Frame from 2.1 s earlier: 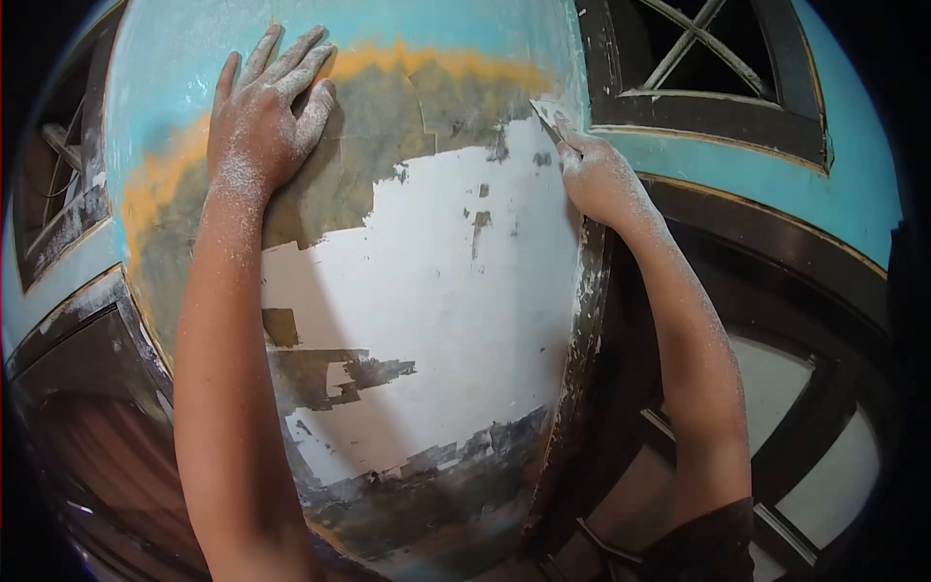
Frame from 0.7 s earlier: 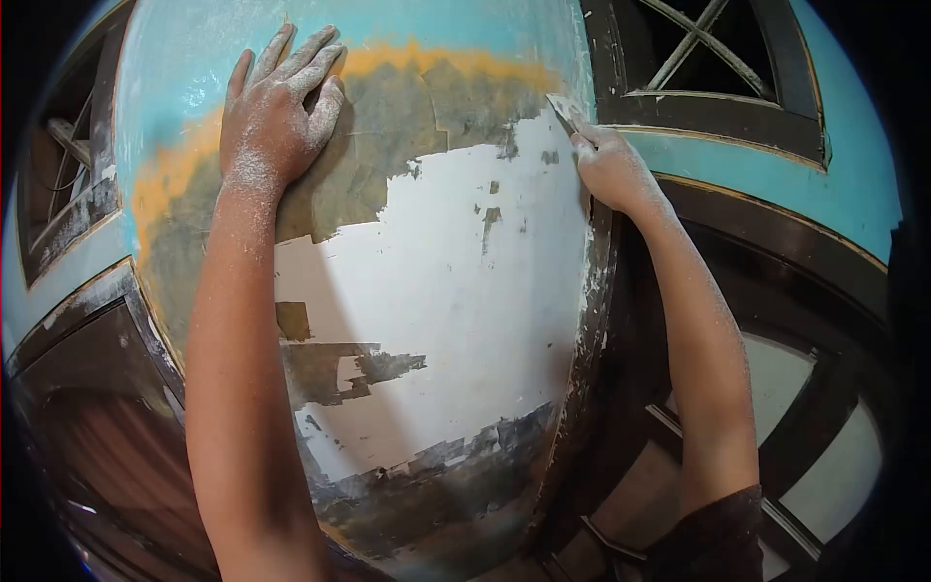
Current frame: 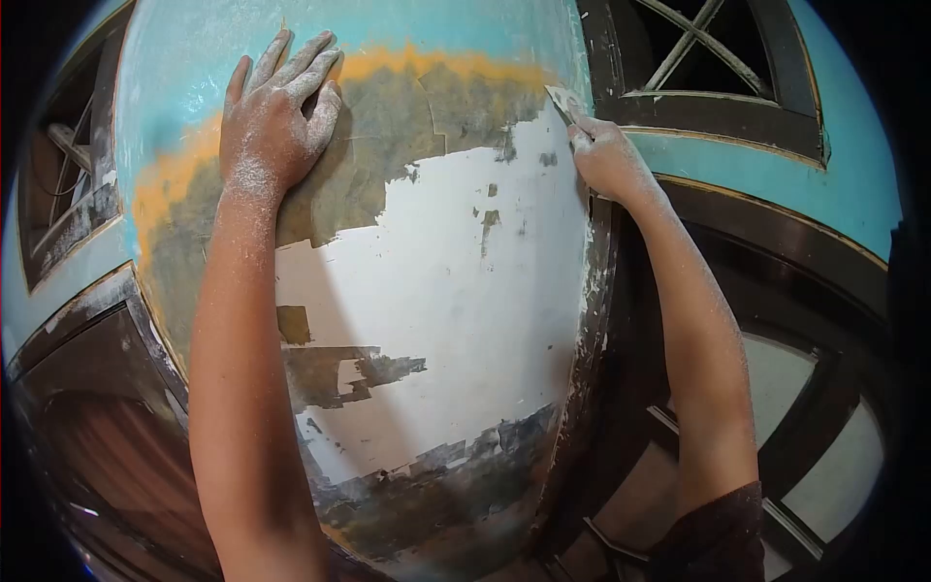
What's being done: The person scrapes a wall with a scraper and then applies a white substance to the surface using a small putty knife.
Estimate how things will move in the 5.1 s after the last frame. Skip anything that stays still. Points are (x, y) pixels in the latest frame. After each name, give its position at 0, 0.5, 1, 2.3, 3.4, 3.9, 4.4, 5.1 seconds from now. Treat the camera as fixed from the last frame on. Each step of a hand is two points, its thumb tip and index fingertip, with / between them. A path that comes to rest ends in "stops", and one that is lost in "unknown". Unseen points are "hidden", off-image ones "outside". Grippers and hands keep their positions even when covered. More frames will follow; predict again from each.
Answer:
small metal putty knife: (567, 111) (568, 107) (562, 122) (560, 122) (557, 143) (556, 129) (541, 154) (537, 150)
left hand: (321, 85)/(331, 45) (320, 85)/(332, 46) (321, 84)/(331, 46) (341, 99)/(320, 61) (334, 100)/(315, 59) (338, 110)/(313, 69) (332, 120)/(311, 78) (333, 120)/(310, 79)
right hand: (573, 131)/(569, 119) (573, 125)/(569, 115) (573, 145)/(567, 132) (566, 146)/(562, 142) (562, 165)/(559, 140) (565, 157)/(559, 133) (552, 183)/(545, 168) (547, 180)/(541, 154)

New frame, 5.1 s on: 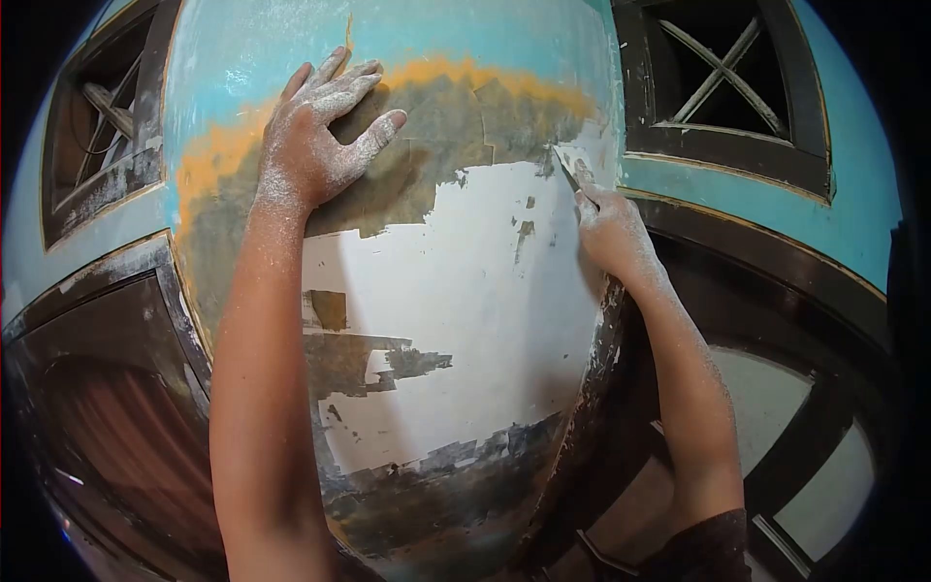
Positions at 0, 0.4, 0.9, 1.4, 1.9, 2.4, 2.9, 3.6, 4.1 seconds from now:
small metal putty knife: (573, 169) (573, 171) (573, 179) (568, 173) (507, 187) (497, 192) (490, 196) stops
left hand: (395, 119)/(374, 77) (392, 119)/(371, 77) (389, 114)/(371, 73) (303, 167)/(309, 122) (288, 171)/(296, 128) (267, 200)/(275, 157) (261, 201)/(272, 163) (260, 200)/(270, 162) unknown
right hand: (581, 198)/(576, 173) (581, 202)/(575, 175) (583, 211)/(576, 193) (575, 204)/(570, 193) (519, 225)/(513, 188) (511, 232)/(500, 201) (503, 240)/(496, 219) (496, 242)/(491, 238) (496, 237)/(493, 234)

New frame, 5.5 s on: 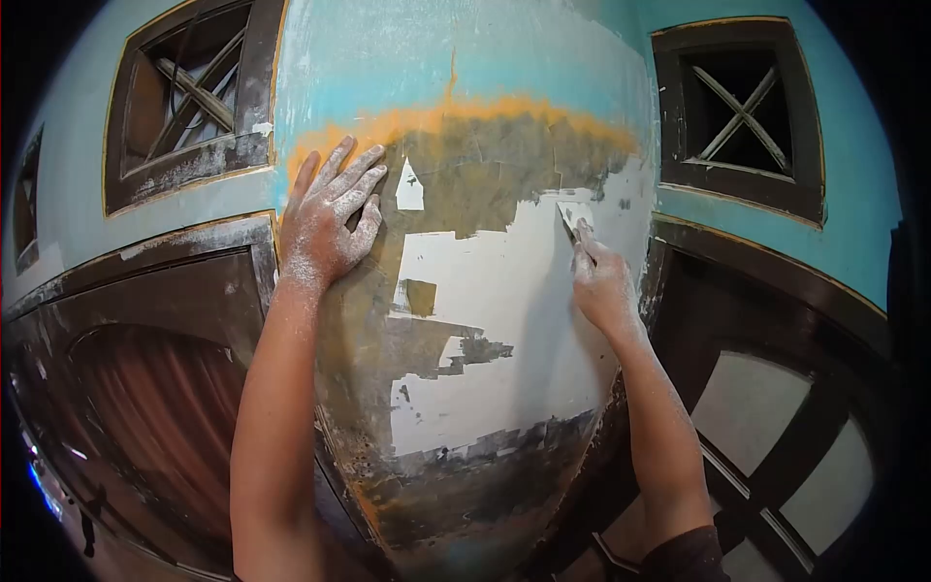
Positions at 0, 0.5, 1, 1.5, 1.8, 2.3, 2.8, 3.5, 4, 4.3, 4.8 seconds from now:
small metal putty knife: (577, 224) (585, 222) (586, 215) (588, 215) (584, 219) (577, 221) (569, 217) (557, 206) (539, 224) (529, 188) (402, 216)
right hand: (580, 251)/(576, 240) (587, 247)/(585, 226) (589, 239)/(586, 222) (591, 240)/(589, 216) (588, 241)/(585, 217) (580, 252)/(578, 238) (572, 247)/(569, 219) (561, 254)/(555, 236) (543, 260)/(539, 256) (533, 225)/(538, 185) (421, 265)/(412, 259)

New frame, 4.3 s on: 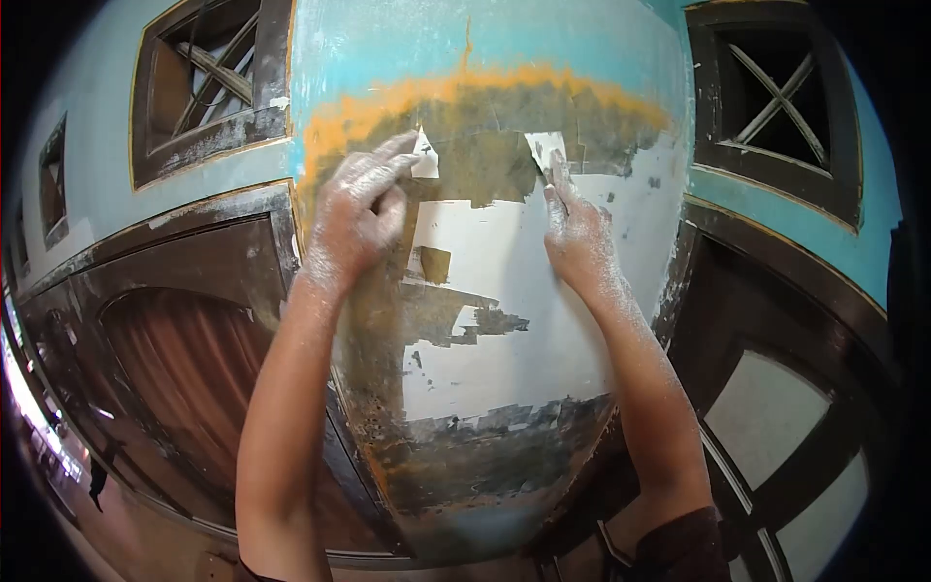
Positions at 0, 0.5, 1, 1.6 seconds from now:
small metal putty knife: (548, 159) (413, 184) (399, 238) (384, 299)
left hand: (391, 185)/(414, 156) (432, 216)/(405, 188) (401, 260)/(376, 232) (395, 336)/(395, 298)
right hand: (550, 197)/(558, 156) (431, 233)/(424, 226) (437, 249)/(434, 241) (487, 111)/(475, 69)

